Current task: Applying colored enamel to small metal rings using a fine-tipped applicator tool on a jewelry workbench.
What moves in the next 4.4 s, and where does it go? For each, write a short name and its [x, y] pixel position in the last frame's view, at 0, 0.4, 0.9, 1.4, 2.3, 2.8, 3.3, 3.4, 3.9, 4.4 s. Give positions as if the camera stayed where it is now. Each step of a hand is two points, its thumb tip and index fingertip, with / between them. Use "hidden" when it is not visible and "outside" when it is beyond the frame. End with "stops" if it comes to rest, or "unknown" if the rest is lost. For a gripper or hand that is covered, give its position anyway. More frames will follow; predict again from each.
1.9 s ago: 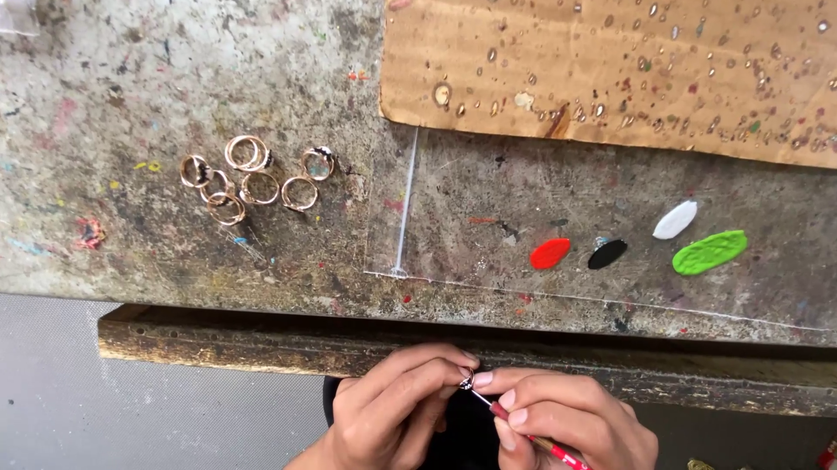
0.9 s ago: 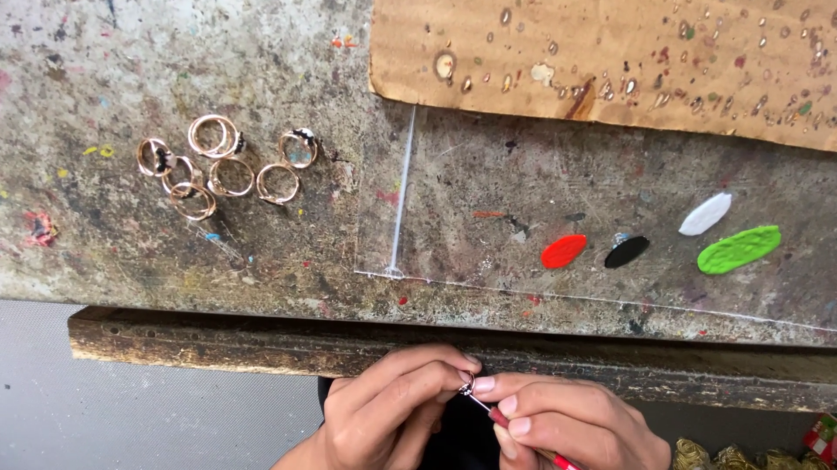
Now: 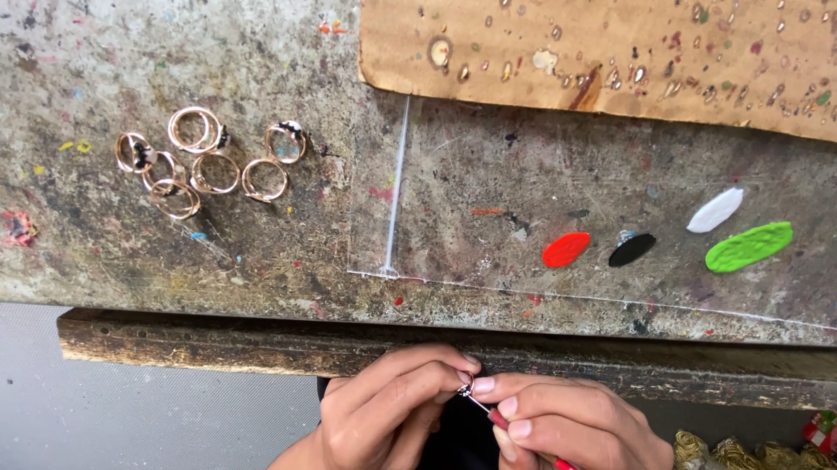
red fine-tipped applicator tool: [539, 450] [539, 449] [537, 449] [535, 446] [535, 445] [535, 447] [538, 453] [545, 456] outside outside
rose-gold metal ring: [466, 385] [466, 384] [466, 384] [466, 384] [466, 383] [467, 383] [468, 387] [467, 389] [468, 397] [486, 400]
left hand: [439, 387]/[458, 379] [441, 387]/[460, 379] [442, 386]/[459, 377] [442, 386]/[460, 378] [443, 388]/[459, 377] [443, 385]/[460, 377] [443, 389]/[461, 380] [443, 394]/[462, 386] [441, 402]/[461, 389] [468, 397]/[482, 402]
right hand: [504, 426]/[513, 428] [500, 430]/[513, 428] [497, 430]/[514, 431] [493, 434]/[511, 430] [490, 429]/[512, 431] [496, 434]/[512, 431] [504, 438]/[528, 442] [509, 443]/[540, 449] outside/[667, 465] outside

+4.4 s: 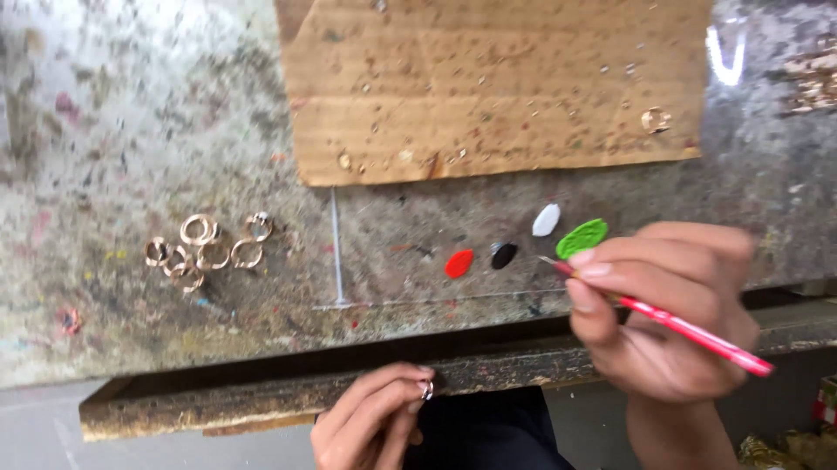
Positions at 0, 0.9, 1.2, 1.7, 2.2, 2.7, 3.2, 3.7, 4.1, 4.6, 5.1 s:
red fine-tipped applicator tool: [660, 317] [556, 330] [543, 411] [486, 416] [478, 413] [473, 409] [469, 409] [470, 411] stops
rose-gold metal ring: [428, 389] [415, 383] [413, 381] [415, 378] [416, 375] [415, 374] [415, 373] [415, 375] [415, 380] stops
left hand: [415, 391]/[424, 391] [403, 387]/[414, 384] [400, 389]/[410, 382] [404, 385]/[412, 375] [404, 387]/[411, 374] [405, 383]/[410, 372] [405, 382]/[409, 371] [403, 383]/[410, 374] [398, 386]/[409, 379] stops
right hand: [581, 283]/[597, 272] [489, 304]/[490, 288] [497, 411]/[486, 389] [445, 394]/[451, 401] [443, 393]/[452, 398] [441, 388]/[449, 397] [443, 392]/[450, 395] [444, 397]/[451, 396] [446, 407]/[453, 402] stops

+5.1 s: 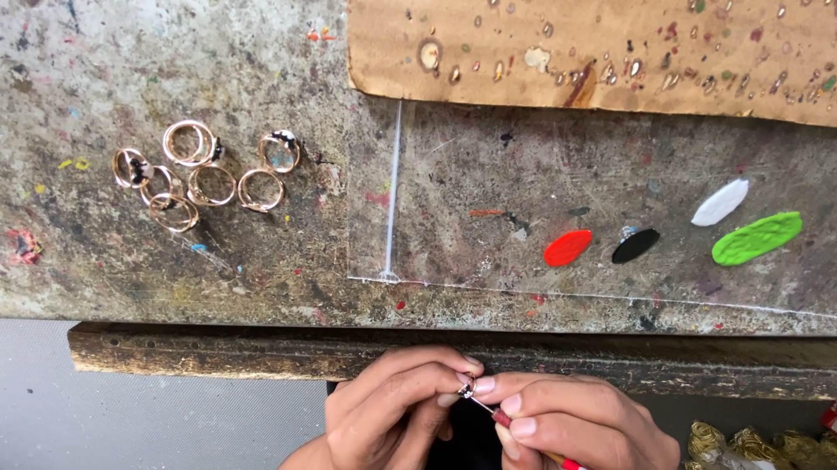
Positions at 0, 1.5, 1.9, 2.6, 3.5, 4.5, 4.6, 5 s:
red fine-tipped applicator tool: [539, 446] [545, 452] outside outside outside outside outside outside
rose-gold metal ring: [467, 386] [469, 389] [473, 412] [509, 462] outside outside outside outside
left hand: [441, 392]/[461, 381] [442, 395]/[463, 382] [437, 422]/[463, 412] outside outside outside outside outside
right hand: [505, 431]/[516, 426] [510, 442]/[536, 443] [508, 429]/[513, 424] outside outside outside outside outside

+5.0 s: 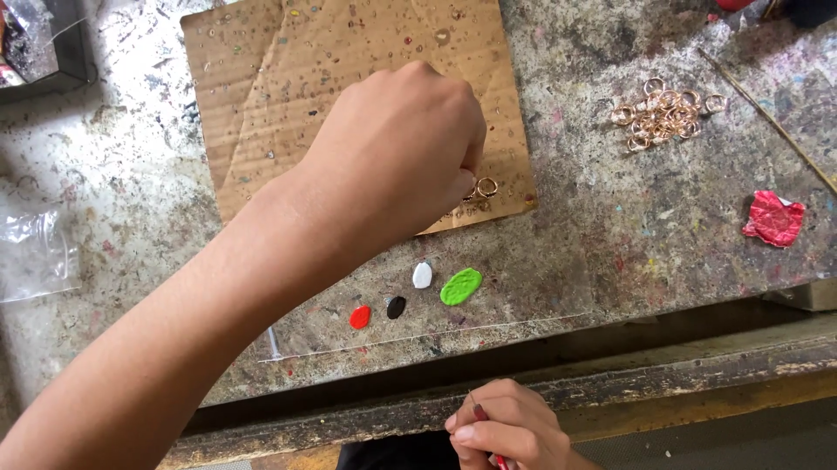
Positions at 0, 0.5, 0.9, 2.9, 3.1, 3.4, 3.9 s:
red fine-tipped applicator tool: [497, 454] [498, 457] [499, 461] outside outside [562, 390] [412, 337]
rose-gold metal ring: hidden hidden hidden hidden [388, 435] [371, 441] [368, 438]
left hand: [424, 158]/[443, 190] [424, 157]/[446, 190] [394, 132]/[418, 181] unknown
right hand: [456, 420]/[462, 428] [456, 425]/[461, 429] [462, 428]/[463, 434] outside outside [562, 389]/[577, 353] [381, 326]/[381, 317]

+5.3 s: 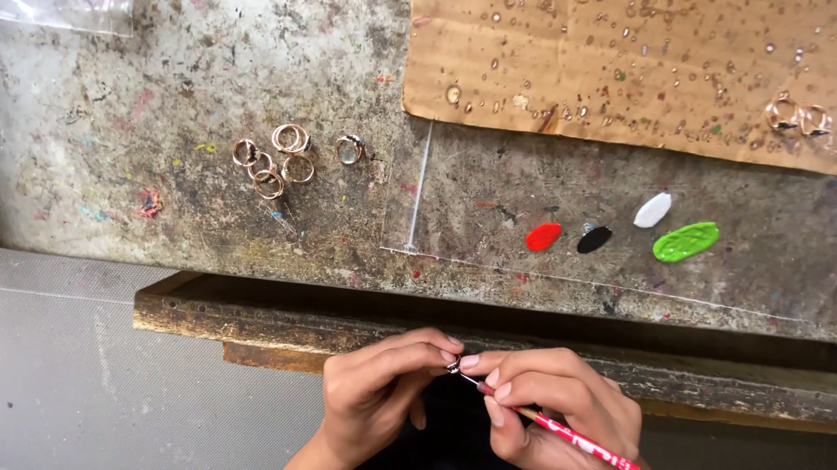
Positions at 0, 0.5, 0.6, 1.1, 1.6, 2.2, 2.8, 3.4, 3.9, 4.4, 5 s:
red fine-tipped applicator tool: [549, 424] [531, 410] [528, 409] [526, 406] [521, 405] [517, 404] [509, 403] stops
left hand: [440, 365]/[447, 356] [431, 359]/[444, 354] stops
right hand: [492, 382]/[495, 397] [485, 374]/[485, 386] [483, 374]/[484, 386] [479, 377]/[482, 386] [475, 379]/[482, 386] [474, 381]/[480, 387] [470, 383]/[479, 385] [471, 384]/[480, 386] [470, 386]/[478, 385] [472, 383]/[476, 384] [478, 384]/[484, 383]

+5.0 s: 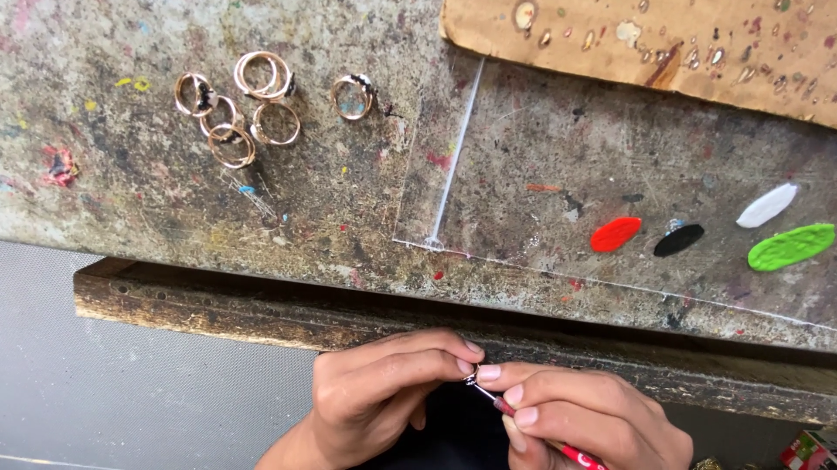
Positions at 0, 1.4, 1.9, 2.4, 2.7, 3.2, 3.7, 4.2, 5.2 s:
red fine-tipped applicator tool: [549, 441] [606, 468] outside outside outside outside [613, 469] [577, 447] [558, 430]
rose-gold metal ring: [472, 375] [473, 380] [485, 398] [494, 389] [491, 381] [490, 374] [479, 376] [474, 368] [474, 364]
left hand: [445, 375]/[464, 367] [447, 378]/[465, 377] [468, 405]/[479, 397] [488, 399]/[497, 396] [483, 379]/[495, 388] [477, 374]/[490, 377] [451, 383]/[471, 370] [450, 373]/[467, 362] [448, 366]/[467, 358]
right hand: [512, 415]/[520, 416] [567, 448]/[572, 441] [680, 445]/[702, 444] outside [827, 308]/[823, 288] outside [541, 420]/[546, 427] [517, 409]/[531, 412] [514, 408]/[524, 406]

